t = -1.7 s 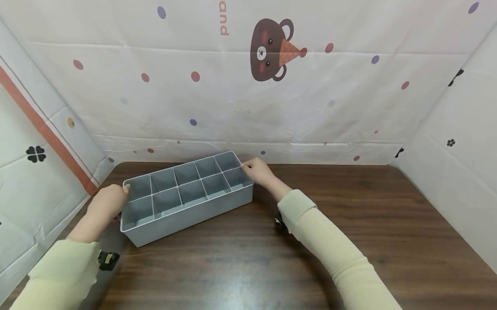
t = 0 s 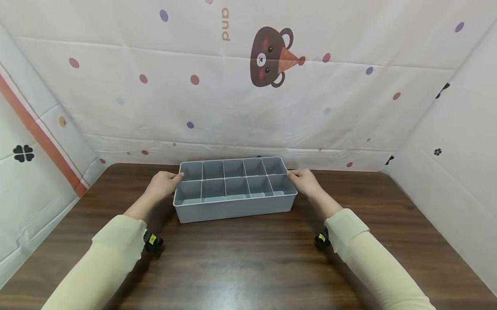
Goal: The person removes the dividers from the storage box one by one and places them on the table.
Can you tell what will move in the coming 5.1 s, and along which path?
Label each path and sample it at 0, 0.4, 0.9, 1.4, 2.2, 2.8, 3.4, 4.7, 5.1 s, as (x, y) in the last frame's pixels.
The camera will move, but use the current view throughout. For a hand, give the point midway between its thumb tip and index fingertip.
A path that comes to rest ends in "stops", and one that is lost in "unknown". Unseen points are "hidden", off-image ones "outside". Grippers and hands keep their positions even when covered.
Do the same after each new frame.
gray compartment storage box: (235, 189) (239, 189) (245, 188) (249, 186) (256, 185) stops
gray square divider: (269, 185) (269, 185) (269, 185) (269, 185) (269, 185) (269, 185) (269, 185) (282, 184) (271, 182)
left hand: (179, 183) (184, 181) (189, 179) (193, 176) (202, 176) (202, 175) (204, 173) stops
right hand: (289, 174) (294, 175) (300, 176) (305, 176) (310, 175) (312, 175) (312, 174) (294, 182) (291, 188)

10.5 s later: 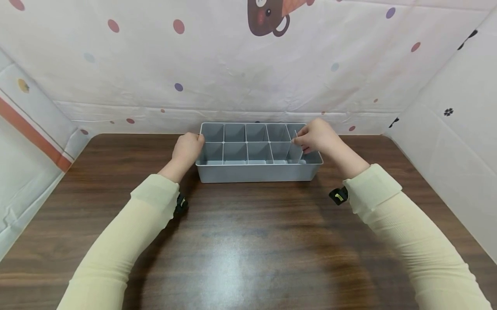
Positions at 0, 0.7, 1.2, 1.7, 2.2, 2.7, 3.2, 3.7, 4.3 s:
right hand: (296, 141) (297, 139) (299, 138) (305, 140) (305, 139) (306, 140) (308, 139) (309, 137) (309, 134)

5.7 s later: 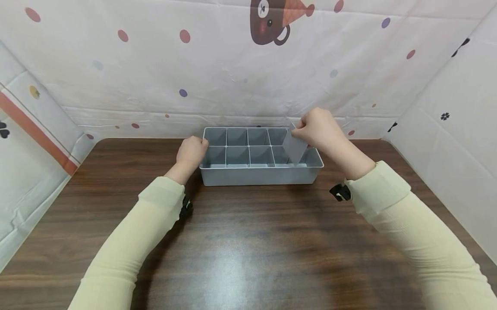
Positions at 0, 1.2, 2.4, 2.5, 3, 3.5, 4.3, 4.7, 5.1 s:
gray square divider: (295, 143) (257, 170) (227, 198) (225, 200) (214, 202) stops
right hand: (306, 134) (260, 160) (222, 185) (219, 187) (208, 190) (206, 192) (212, 198) stops

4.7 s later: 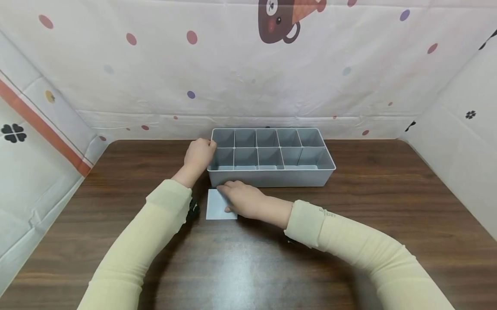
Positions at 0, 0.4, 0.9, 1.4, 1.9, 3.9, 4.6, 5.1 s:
right hand: (221, 200) (222, 203) (251, 169) (286, 153) (281, 158) (287, 159) stops

